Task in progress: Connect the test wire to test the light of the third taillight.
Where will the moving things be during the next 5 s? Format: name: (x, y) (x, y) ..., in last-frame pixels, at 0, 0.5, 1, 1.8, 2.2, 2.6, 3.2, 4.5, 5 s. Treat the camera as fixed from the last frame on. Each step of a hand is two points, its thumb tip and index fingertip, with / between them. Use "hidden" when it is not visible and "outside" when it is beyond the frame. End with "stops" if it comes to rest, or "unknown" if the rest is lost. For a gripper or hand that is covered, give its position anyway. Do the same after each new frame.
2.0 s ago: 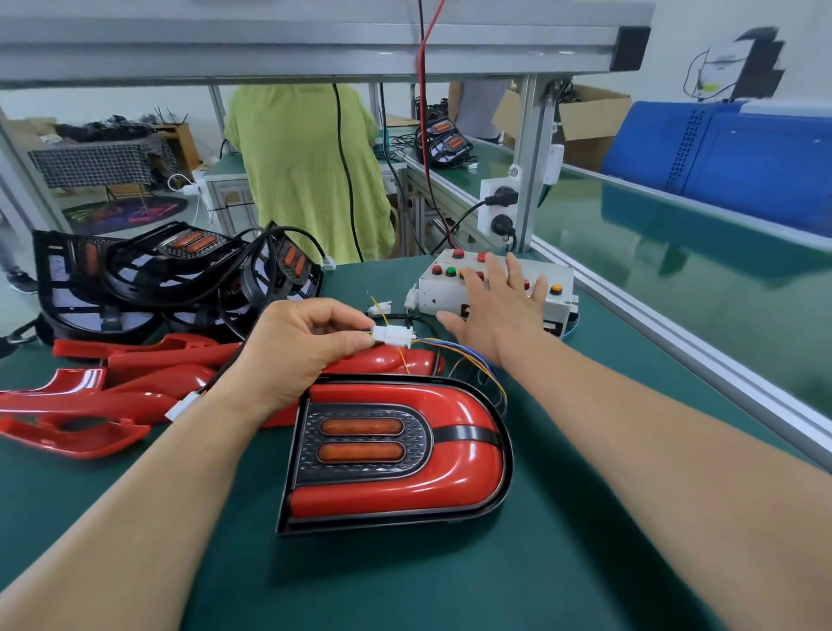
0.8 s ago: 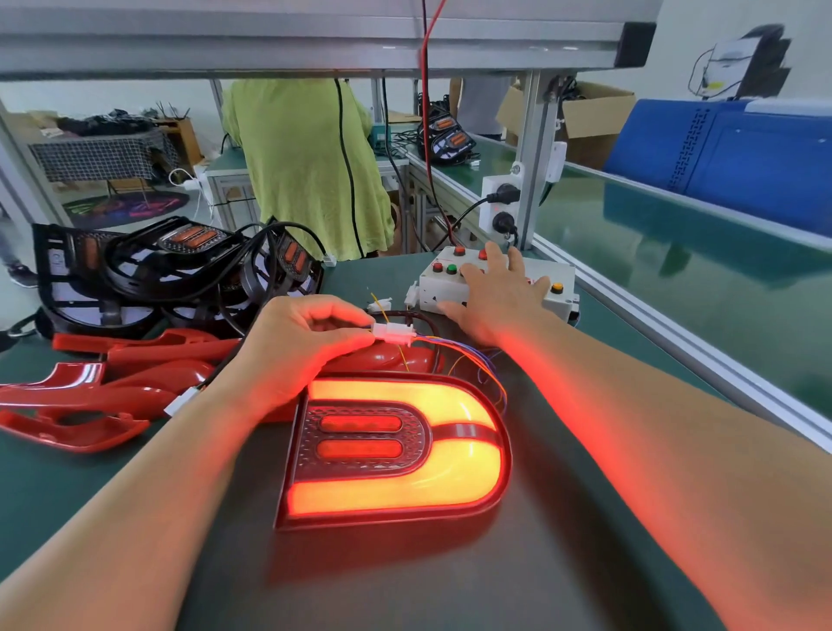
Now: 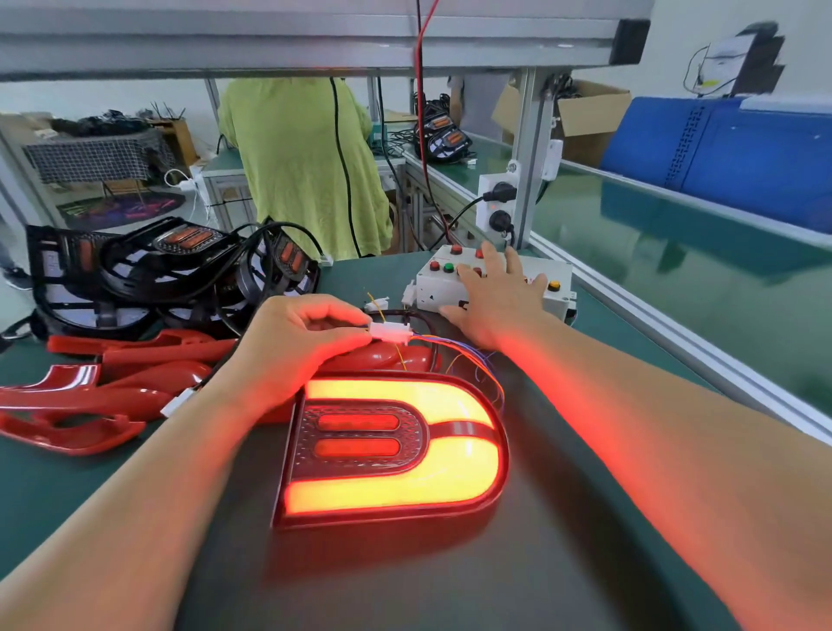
multicolored test wire with white connector: (455, 350) (456, 351) (455, 354) (405, 337) (404, 341) (406, 343) (402, 341) (402, 344) (395, 350)
left hand: (367, 338)/(373, 322) (368, 337)/(371, 318) (367, 338)/(367, 325) (372, 331)/(380, 323) (375, 340)/(379, 332) (383, 355)/(384, 339) (383, 346)/(382, 336) (388, 349)/(386, 340) (378, 356)/(380, 337)
right hand: (441, 302)/(460, 263) (444, 310)/(461, 263) (434, 285)/(433, 266) (389, 337)/(394, 339) (393, 337)/(393, 340) (388, 349)/(392, 345) (387, 350)/(385, 341) (393, 350)/(404, 353) (384, 345)/(389, 364)

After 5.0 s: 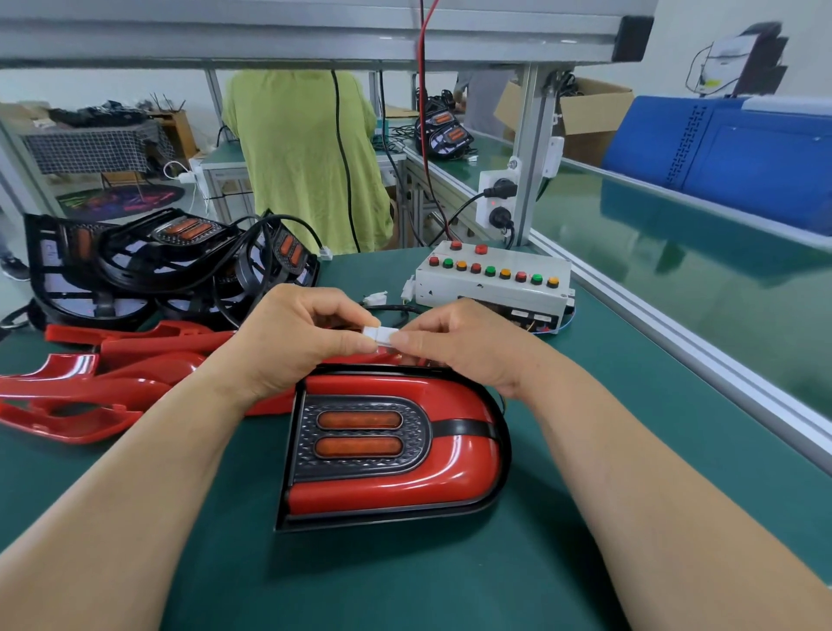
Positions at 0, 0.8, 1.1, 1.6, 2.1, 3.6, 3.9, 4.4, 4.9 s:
red and black assembled taillight: (393, 446) (393, 446) (393, 446) (394, 444) (402, 440) (414, 435) (419, 433) (426, 409) (412, 384)
multicolored test wire with white connector: (394, 338) (432, 352) (528, 407) stops
left hand: (377, 349)/(378, 330) (351, 347)/(361, 336) (340, 357)/(353, 343) (335, 367)/(346, 337) (347, 327)/(336, 341) (263, 281)/(265, 285) (318, 283)/(318, 270) (400, 350)/(412, 312) (385, 327)/(386, 319)
right hand: (383, 338)/(388, 357) (426, 349)/(456, 371) (418, 332)/(429, 319) (414, 340)/(418, 377) (424, 329)/(411, 358) (431, 320)/(412, 346) (434, 316)/(413, 343) (430, 306)/(422, 307) (441, 292)/(423, 299)

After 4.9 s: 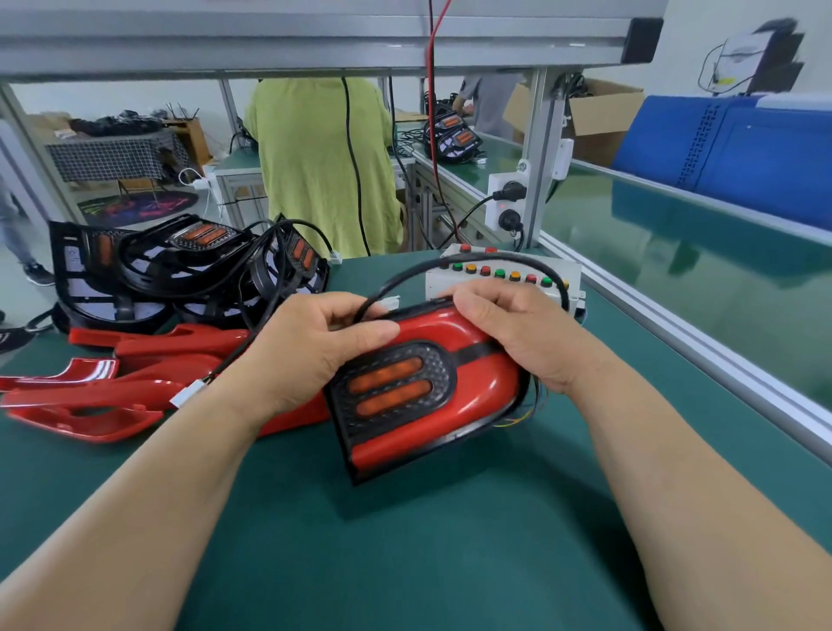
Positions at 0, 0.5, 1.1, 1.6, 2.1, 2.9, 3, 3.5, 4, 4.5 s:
red and black assembled taillight: (422, 385) (383, 287) (331, 249) (322, 242) (380, 249) (655, 264) (723, 265) outside outside outside
multicolored test wire with white connector: (523, 411) (523, 411) (478, 328) (488, 360) stops
left hand: (395, 330)/(397, 322) (326, 254)/(356, 273) (272, 228)/(300, 237) (262, 229)/(298, 237) (316, 233)/(339, 249) (571, 229)/(541, 300) (636, 225)/(594, 301) outside outside outside
right hand: (451, 295)/(433, 302) (512, 240)/(473, 265) (469, 305)/(459, 306) (520, 287)/(556, 238) (476, 210)/(414, 255) (719, 252)/(713, 258) (796, 250)/(754, 263) outside outside outside

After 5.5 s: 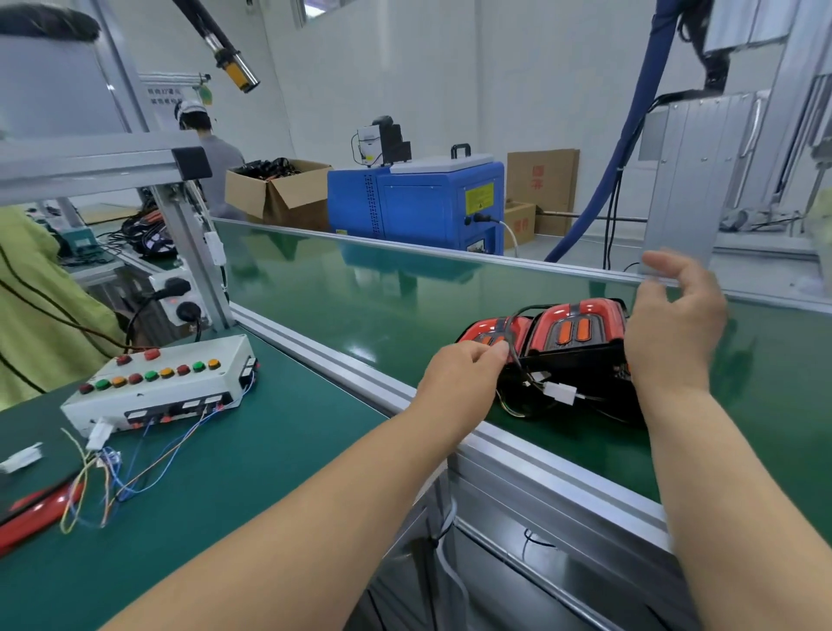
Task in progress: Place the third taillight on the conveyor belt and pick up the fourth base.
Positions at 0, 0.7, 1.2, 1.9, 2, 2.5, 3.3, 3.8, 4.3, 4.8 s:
black taillight base with cable: outside outside outside outside outside outside outside outside (50, 418) (70, 451)
left hand: (504, 341)/(498, 365) (288, 352)/(289, 411) (22, 426)/outside outside outside outside outside outside outside outside
right hand: (649, 283)/(637, 253) (305, 327)/(287, 342) (52, 427)/(22, 456) outside outside outside outside outside outside outside

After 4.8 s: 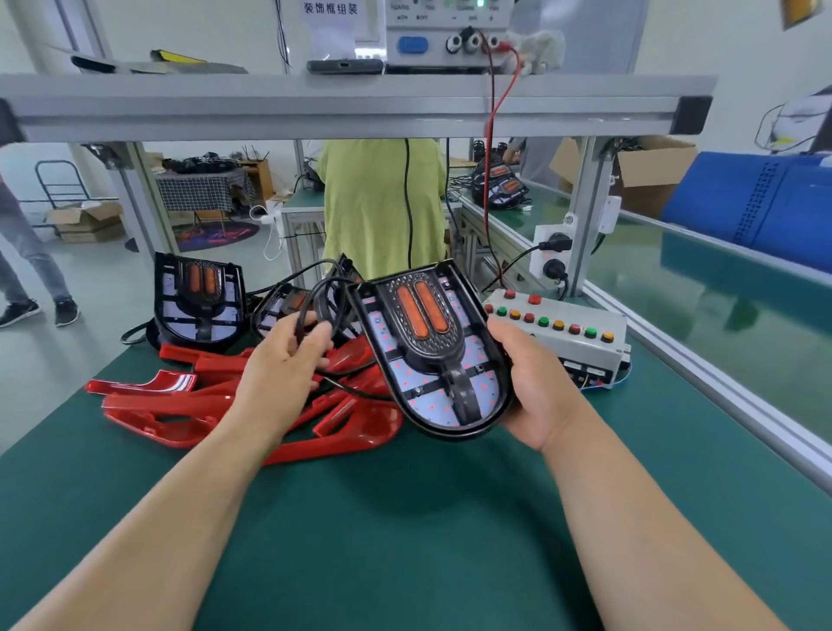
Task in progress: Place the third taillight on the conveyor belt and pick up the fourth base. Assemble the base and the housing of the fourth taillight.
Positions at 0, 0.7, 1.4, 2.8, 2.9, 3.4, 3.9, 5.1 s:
black taillight base with cable: (433, 346) (429, 370) (452, 497) (451, 486) (452, 486) (455, 466) (449, 441) (461, 460)
curved red housing piece: (341, 394) (341, 394) (341, 394) (381, 359) (371, 347) (440, 365) (501, 493) (514, 513)
left hand: (318, 320)/(328, 321) (320, 322)/(329, 326) (350, 362)/(366, 405) (361, 380)/(364, 360) (362, 380)/(362, 353) (419, 398)/(425, 351) (460, 506)/(489, 460) (475, 545)/(498, 501)
right hand: (477, 323)/(438, 323) (474, 327)/(422, 340) (446, 418)/(433, 441) (483, 429)/(470, 408) (491, 433)/(484, 421) (474, 396)/(462, 405) (478, 399)/(464, 409) (518, 472)/(458, 418)

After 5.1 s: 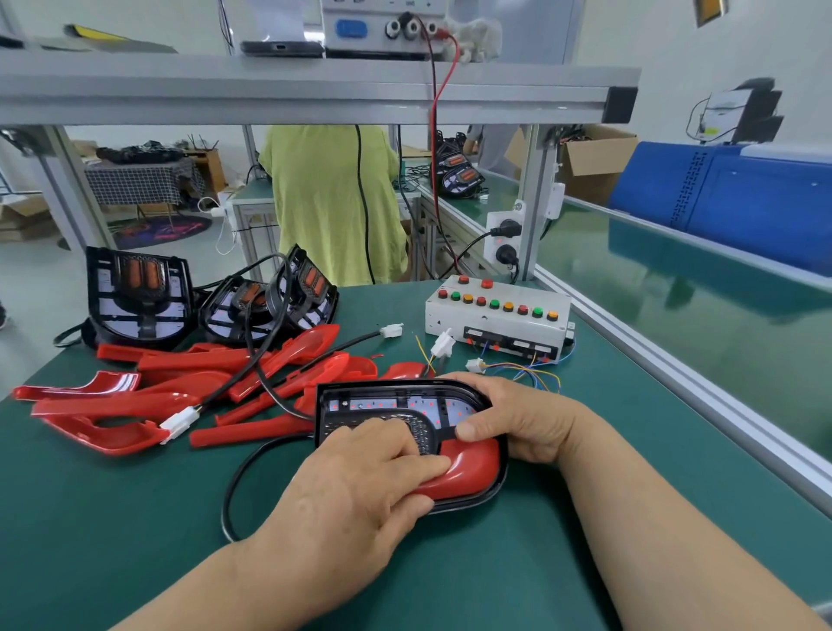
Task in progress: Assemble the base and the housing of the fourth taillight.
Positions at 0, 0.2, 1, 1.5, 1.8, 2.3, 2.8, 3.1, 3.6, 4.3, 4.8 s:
black taillight base with cable: (411, 436) (411, 437) (414, 436) (421, 414) (417, 419) (415, 422) (412, 424) (410, 429) (392, 440) (393, 440) (397, 434)
curved red housing piece: (445, 472) (443, 474) (434, 481) (425, 450) (423, 456) (423, 461) (420, 463) (416, 467) (398, 479) (399, 480) (402, 472)
curved red housing piece: (91, 386) (91, 386) (91, 386) (91, 386) (91, 386) (91, 386) (91, 386) (91, 386) (65, 392) (105, 377) (184, 338)
left hand: (426, 514)/(447, 472) (420, 512)/(445, 473) (433, 512)/(436, 448) (358, 417)/(346, 467) (358, 457)/(369, 462) (359, 462)/(360, 464) (354, 459)/(352, 467) (286, 380)/(281, 414) (196, 343)/(201, 334) (179, 368)/(185, 365) (162, 325)/(175, 325)
right hand: (463, 442)/(411, 399) (463, 452)/(410, 399) (459, 463)/(417, 401) (469, 441)/(435, 383) (462, 448)/(432, 386) (461, 452)/(431, 389) (455, 445)/(421, 394) (451, 424)/(420, 395) (428, 426)/(399, 398) (435, 368)/(404, 393) (440, 366)/(450, 403)

